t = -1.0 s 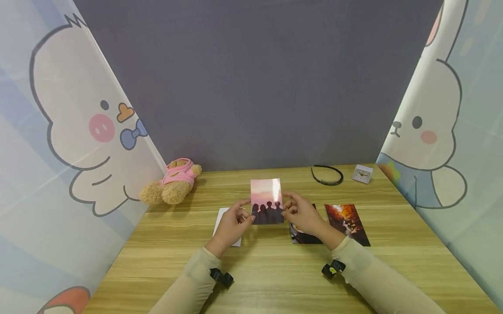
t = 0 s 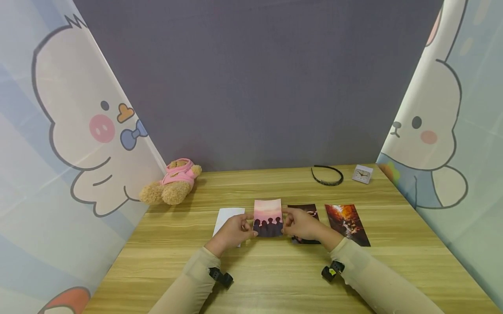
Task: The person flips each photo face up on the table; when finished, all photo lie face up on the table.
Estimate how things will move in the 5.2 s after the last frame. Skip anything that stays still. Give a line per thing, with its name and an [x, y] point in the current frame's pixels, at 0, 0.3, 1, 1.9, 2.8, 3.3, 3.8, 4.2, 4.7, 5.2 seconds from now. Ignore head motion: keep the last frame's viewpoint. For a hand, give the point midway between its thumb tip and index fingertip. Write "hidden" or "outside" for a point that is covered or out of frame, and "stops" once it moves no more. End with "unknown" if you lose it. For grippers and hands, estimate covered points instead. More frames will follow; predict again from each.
blue sky sunset photo: [227, 217] [227, 217] [227, 217] [227, 217] [227, 217] [227, 217] [227, 217] [227, 217] [223, 229] [222, 227]
left hand: [255, 228] [255, 231] [250, 226] [218, 227] [218, 238] [219, 241] stops
right hand: [281, 222] [281, 225] [278, 227] [245, 230] [237, 243] [237, 246] [236, 248] [235, 248] [236, 251] [235, 252]

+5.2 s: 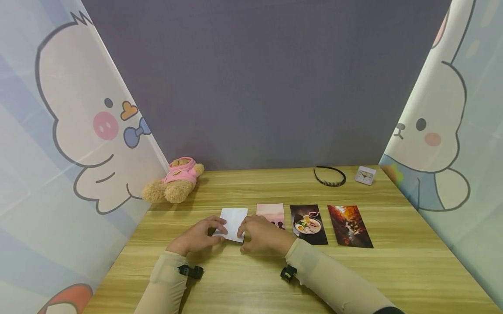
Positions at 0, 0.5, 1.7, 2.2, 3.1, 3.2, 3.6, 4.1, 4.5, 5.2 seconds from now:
left hand: [222, 241] [223, 236] [223, 226] [221, 226] [223, 224] [222, 224] [219, 229] [217, 229] [218, 226] [217, 221]
right hand: [238, 252] [236, 244] [237, 230] [236, 222] [237, 208] [238, 207] [239, 204] [240, 202] stops

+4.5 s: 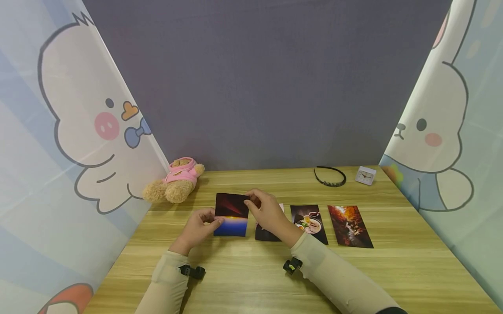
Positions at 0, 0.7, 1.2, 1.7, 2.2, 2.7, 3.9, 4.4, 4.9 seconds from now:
blue sky sunset photo: [232, 215] [230, 216] [230, 219] [230, 223] [229, 226] [229, 216] [227, 216] [227, 209] [228, 204]
left hand: [218, 226] [217, 221] [216, 221] [218, 221] [219, 222] [217, 218] [216, 219] [212, 217] [212, 218]
right hand: [242, 202] [243, 202] [242, 203] [241, 204] [240, 209] [246, 205] [243, 212] stops

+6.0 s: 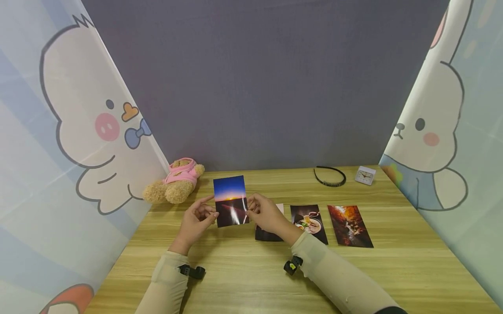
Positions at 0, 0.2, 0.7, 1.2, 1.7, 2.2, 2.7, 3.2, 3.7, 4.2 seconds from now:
blue sky sunset photo: [231, 201] [231, 201] [233, 206] [233, 210] [235, 218] [235, 221] stops
left hand: [212, 208] [212, 208] [214, 210] [216, 214] [220, 221] [220, 224] stops
right hand: [243, 211] [243, 208] [244, 208] [245, 213] [246, 225] [245, 228] [245, 231] [245, 232] [245, 231] [248, 226]

